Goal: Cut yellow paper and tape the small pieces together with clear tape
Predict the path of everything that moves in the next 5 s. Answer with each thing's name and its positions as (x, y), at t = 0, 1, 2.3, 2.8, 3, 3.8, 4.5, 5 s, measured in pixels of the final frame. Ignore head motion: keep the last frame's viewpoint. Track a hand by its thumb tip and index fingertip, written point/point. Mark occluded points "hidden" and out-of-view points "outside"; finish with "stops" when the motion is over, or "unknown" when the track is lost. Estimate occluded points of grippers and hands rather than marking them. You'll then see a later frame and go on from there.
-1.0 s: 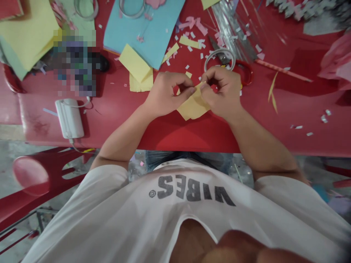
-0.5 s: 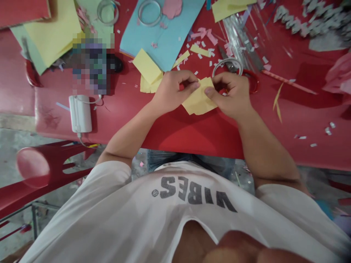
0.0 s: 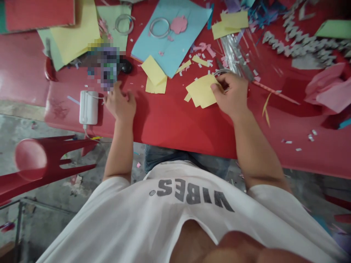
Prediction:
folded yellow paper piece: (202, 91) (191, 98) (191, 101) (201, 71) (202, 70) (205, 63) (204, 65) (206, 60)
left hand: (156, 88)/(150, 78) (152, 94)/(153, 89) (188, 91)/(191, 86) (186, 75)/(184, 69) (188, 82)/(187, 76) (189, 77)/(186, 67) (194, 84)/(189, 70) (196, 85)/(189, 71)
right hand: (211, 85)/(214, 86) (199, 93)/(202, 90) (202, 95)/(205, 91) (205, 82)/(214, 85) (209, 79)/(215, 83) (219, 77)/(215, 86) (202, 85)/(200, 95) (203, 83)/(201, 93)

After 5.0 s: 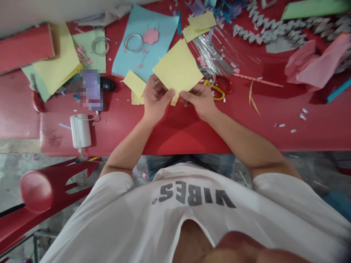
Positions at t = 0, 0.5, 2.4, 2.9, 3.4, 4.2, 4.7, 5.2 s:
folded yellow paper piece: (178, 67) (184, 68) (193, 67) (191, 69) (187, 75) (184, 79) (184, 77) (185, 76)
left hand: (175, 92)/(167, 79) (175, 94)/(168, 81) (168, 89)/(169, 88) (167, 84)/(167, 88) (162, 82)/(165, 86) (164, 87)/(164, 91) (162, 86)/(163, 91) (161, 85)/(162, 90)
right hand: (181, 88)/(183, 97) (181, 90)/(183, 96) (184, 93)/(187, 99) (185, 94)/(190, 88) (186, 99)/(186, 91) stops

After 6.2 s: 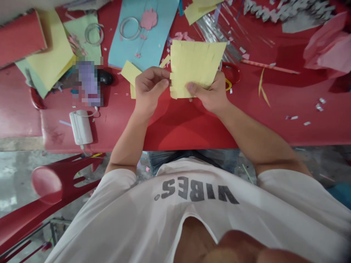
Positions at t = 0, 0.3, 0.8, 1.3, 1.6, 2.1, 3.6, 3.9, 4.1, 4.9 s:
folded yellow paper piece: (194, 67) (193, 68) (192, 68) (188, 71) (186, 73) (189, 77) (187, 81) (187, 82) (187, 82) (187, 85)
right hand: (190, 85)/(186, 83) (189, 85)/(185, 83) (187, 85)/(186, 88) (184, 89)/(183, 85) (192, 75)/(189, 79) (188, 81)/(187, 77) (184, 88)/(186, 80) stops

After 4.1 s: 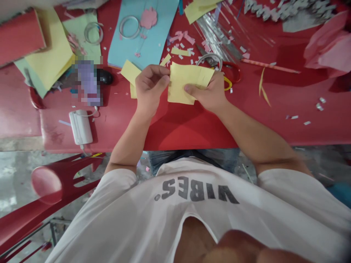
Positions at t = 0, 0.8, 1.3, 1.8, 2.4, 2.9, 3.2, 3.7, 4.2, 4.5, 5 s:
folded yellow paper piece: (188, 82) (187, 85) (186, 85) (178, 78) (178, 76) (192, 111) stops
roll of clear tape: (210, 65) (210, 65) (210, 65) (210, 65) (206, 68) (206, 62) (200, 70) (199, 70) (193, 73) (190, 73) (200, 63)
left hand: (167, 76)/(167, 74) (169, 75)/(166, 77) (173, 76)/(167, 74) (156, 72)/(156, 65) (173, 79)/(169, 74) (185, 102)/(191, 88) (190, 94)/(191, 68) (181, 88)/(179, 65) (181, 85)/(181, 85) (175, 79)/(175, 87) (162, 67)/(162, 74)
right hand: (184, 88)/(185, 79) (183, 87)/(184, 81) (183, 88)/(184, 82) (190, 75)/(193, 82) (201, 65)/(200, 69) (196, 76)/(202, 75) (187, 86)/(191, 84) (186, 85)/(191, 84) (183, 88)/(187, 87) (181, 90)/(186, 92) (189, 78)/(194, 75)

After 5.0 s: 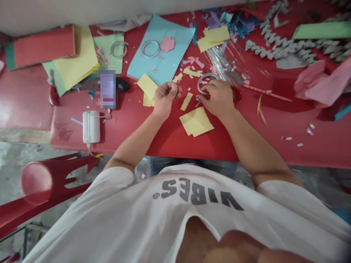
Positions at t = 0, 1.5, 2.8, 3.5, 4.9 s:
left hand: (177, 84)/(176, 89) (200, 103)/(211, 87) (208, 112)/(216, 86) (209, 111)/(216, 88) (207, 104)/(213, 88)
right hand: (198, 94)/(202, 92) (207, 95)/(211, 97) (213, 87)/(213, 99) (213, 89)/(216, 100) (208, 86)/(210, 95)

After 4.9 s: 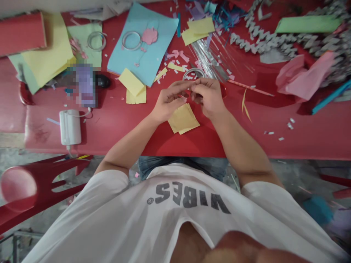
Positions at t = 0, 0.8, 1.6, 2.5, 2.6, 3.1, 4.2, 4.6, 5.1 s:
left hand: (187, 101)/(194, 84) (187, 98)/(192, 88) (173, 84)/(180, 85) (174, 87)/(185, 87) (178, 91)/(186, 85) (188, 110)/(192, 79) (177, 92)/(182, 86) (186, 110)/(183, 98) (183, 118)/(182, 105)
right hand: (189, 81)/(193, 92) (190, 87)/(198, 94) (195, 82)/(195, 84) (189, 86)/(189, 89) (190, 84)/(190, 89) (196, 82)/(194, 88) (187, 86)/(186, 91) (203, 72)/(199, 78) (188, 85)/(191, 83)

